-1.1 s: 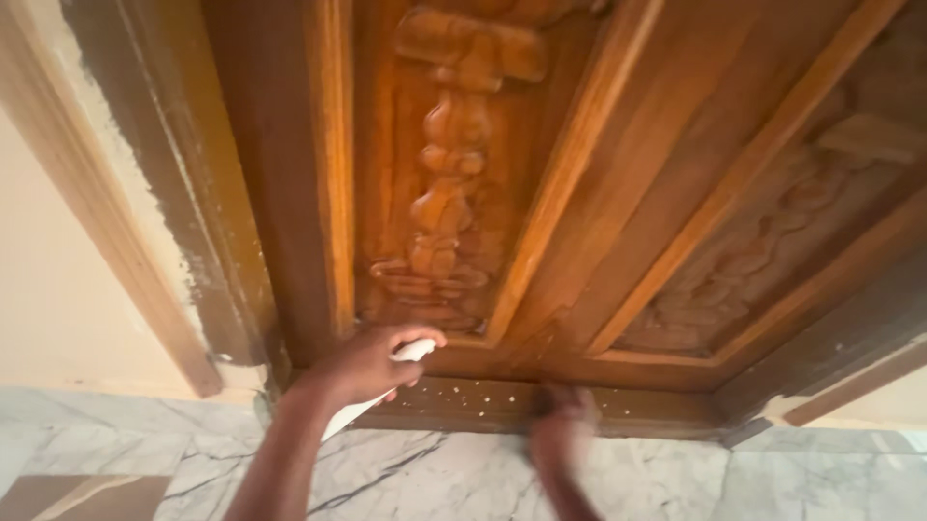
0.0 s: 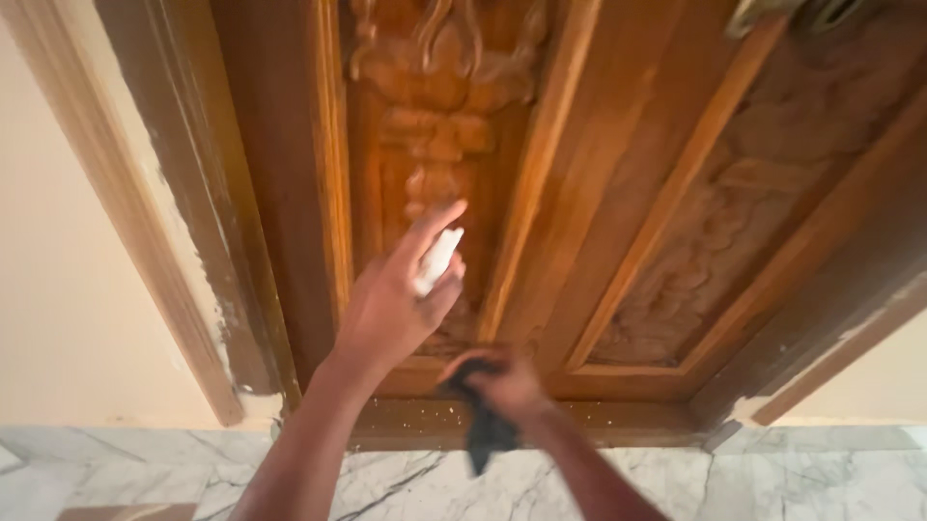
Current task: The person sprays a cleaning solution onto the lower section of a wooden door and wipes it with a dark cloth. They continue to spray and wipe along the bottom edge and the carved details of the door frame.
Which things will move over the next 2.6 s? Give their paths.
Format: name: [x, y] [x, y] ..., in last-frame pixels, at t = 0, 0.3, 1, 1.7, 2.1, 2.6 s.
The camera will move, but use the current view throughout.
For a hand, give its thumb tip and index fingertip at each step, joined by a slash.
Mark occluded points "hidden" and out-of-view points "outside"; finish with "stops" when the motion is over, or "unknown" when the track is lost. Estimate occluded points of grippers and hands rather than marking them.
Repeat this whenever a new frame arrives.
white spray bottle: [427, 275] [548, 136] outside outside outside outside
dark cloth: [484, 412] [616, 330] [871, 103] outside outside outside
left hand: [460, 272]/[457, 209] [566, 138]/[587, 44] outside outside outside outside
right hand: [470, 384]/[450, 375] [635, 293]/[624, 262] outside outside outside outside

